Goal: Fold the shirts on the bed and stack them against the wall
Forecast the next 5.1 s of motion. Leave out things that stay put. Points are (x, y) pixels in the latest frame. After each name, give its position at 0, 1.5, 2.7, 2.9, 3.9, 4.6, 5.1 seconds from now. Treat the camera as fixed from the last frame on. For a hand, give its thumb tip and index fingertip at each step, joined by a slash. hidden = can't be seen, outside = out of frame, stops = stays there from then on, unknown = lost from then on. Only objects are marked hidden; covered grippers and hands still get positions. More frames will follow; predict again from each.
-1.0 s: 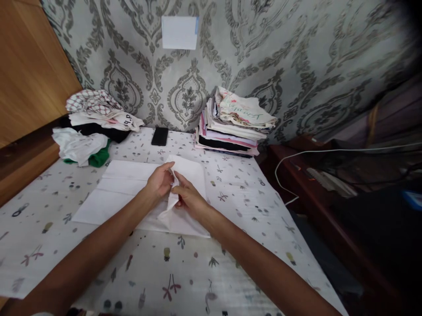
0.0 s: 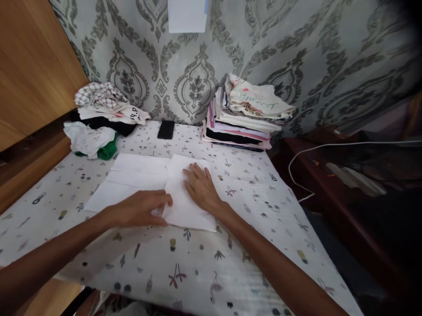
plain white shirt: (155, 187) (155, 187) (130, 178) (129, 179) (123, 179) (131, 184) (126, 182)
left hand: (166, 213)/(167, 207) (178, 167)/(177, 162) (125, 158)/(125, 163) (120, 158)/(121, 160) (109, 168)/(113, 156) (130, 174)/(131, 161) (123, 155)/(119, 151)
right hand: (186, 181)/(184, 170) (201, 193)/(204, 184) (110, 177)/(115, 164) (105, 176)/(112, 162) (97, 222)/(91, 204) (147, 156)/(153, 148) (146, 189)/(149, 177)

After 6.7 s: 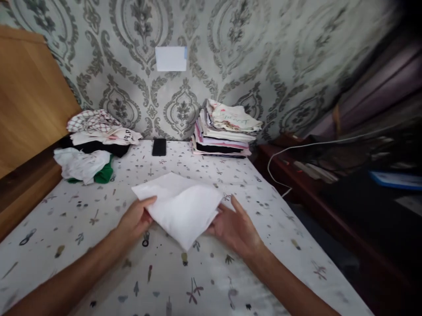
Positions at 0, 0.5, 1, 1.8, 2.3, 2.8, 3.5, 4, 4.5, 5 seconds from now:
plain white shirt: (180, 205) (187, 216) (236, 157) (235, 113) stops
white shirt with red lattice pattern: (91, 122) (91, 122) (91, 122) (91, 122) (91, 122) (94, 123) (111, 112) (147, 148) (176, 215) (176, 223)
left hand: (156, 197)/(155, 186) (159, 197)/(160, 193) (212, 136)/(213, 126) (225, 118)/(223, 109) (216, 122)/(214, 118) (123, 133)/(124, 128) (68, 46)/(69, 44) (79, 93)/(70, 88) (112, 226)/(118, 223) (142, 208)/(133, 210)
right hand: (225, 194)/(210, 197) (213, 230)/(205, 219) (271, 157)/(266, 150) (255, 112)/(255, 115) (229, 106)/(231, 98) unknown

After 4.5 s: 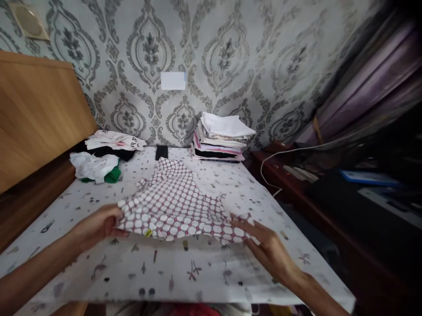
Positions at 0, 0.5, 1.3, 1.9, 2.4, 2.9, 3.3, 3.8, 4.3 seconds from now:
white shirt with red lattice pattern: (178, 206) (178, 215) (174, 216) (180, 199) (186, 195) (184, 200) (186, 202) (182, 214) (181, 218)
left hand: (128, 209)/(131, 210) (150, 200)/(141, 203) (136, 175)/(137, 175) (144, 195)/(135, 197) (146, 201)/(136, 205) (154, 222)/(155, 206) (149, 218)/(147, 218) (133, 232)/(128, 237) (141, 198)/(134, 203)
right hand: (243, 231)/(229, 219) (244, 230)/(231, 228) (192, 166)/(192, 167) (226, 203)/(229, 206) (232, 215)/(238, 219) (226, 224)/(231, 234) (226, 231)/(227, 221) (230, 267)/(228, 268) (226, 218)/(224, 226)

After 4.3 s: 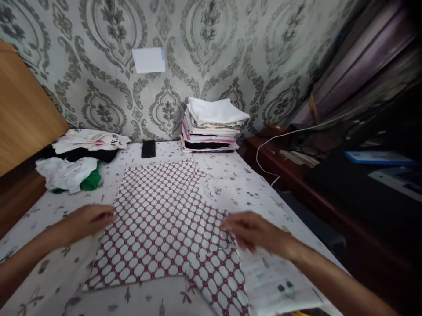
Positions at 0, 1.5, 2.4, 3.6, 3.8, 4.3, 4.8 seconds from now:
white shirt with red lattice pattern: (168, 226) (173, 218) (171, 214) (168, 215) (169, 217) (169, 220) (169, 221)
left hand: (120, 208)/(114, 215) (188, 156)/(187, 155) (133, 169)/(127, 172) (158, 163)/(158, 160) (141, 172)/(138, 171) (150, 186)/(152, 174) (128, 170)/(121, 174)
right hand: (221, 222)/(219, 231) (196, 167)/(194, 161) (191, 160)/(193, 161) (182, 152)/(183, 150) (183, 151)/(184, 149) (190, 165)/(186, 158) (198, 169)/(199, 164)

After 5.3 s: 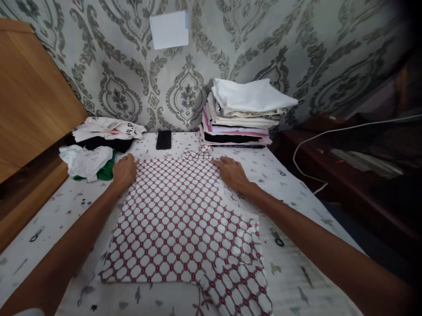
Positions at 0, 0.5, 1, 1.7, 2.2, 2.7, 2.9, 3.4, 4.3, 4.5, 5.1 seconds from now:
left hand: (135, 161)/(134, 158) (133, 176)/(132, 173) (138, 176)/(134, 176) (136, 163)/(134, 165) (134, 166)/(134, 163) (139, 184)/(130, 178) (133, 221)/(129, 208) (116, 275)/(107, 273) (220, 266)/(233, 246) (227, 272)/(240, 250) (266, 254)/(257, 247)
right hand: (222, 167)/(212, 160) (207, 173)/(206, 165) (197, 182)/(193, 174) (198, 182)/(194, 174) (149, 178)/(148, 180) (137, 175)/(134, 172) (133, 180)/(132, 171) (163, 190)/(158, 180) outside (265, 314)/(257, 312) (244, 309)/outside

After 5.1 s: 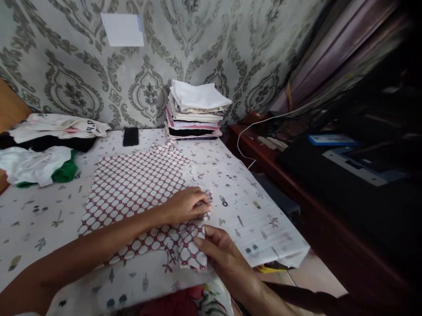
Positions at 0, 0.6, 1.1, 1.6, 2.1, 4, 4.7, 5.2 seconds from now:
white shirt with red lattice pattern: (144, 195) (143, 191) (148, 193) (148, 198) (149, 199) (146, 185) (149, 185) (147, 182)
left hand: (211, 207)/(208, 207) (203, 212)/(206, 211) (199, 227)/(210, 222) (200, 251)/(207, 226) (117, 264)/(132, 248) (103, 203)/(97, 206) (175, 185)/(170, 187) (172, 176)/(168, 178)
right hand: (190, 238)/(193, 248) (204, 187)/(204, 177) (209, 193)/(203, 182) (219, 211)/(208, 196) (213, 270)/(198, 267) (195, 187)/(189, 188) (222, 193)/(213, 188) (213, 203)/(211, 192)

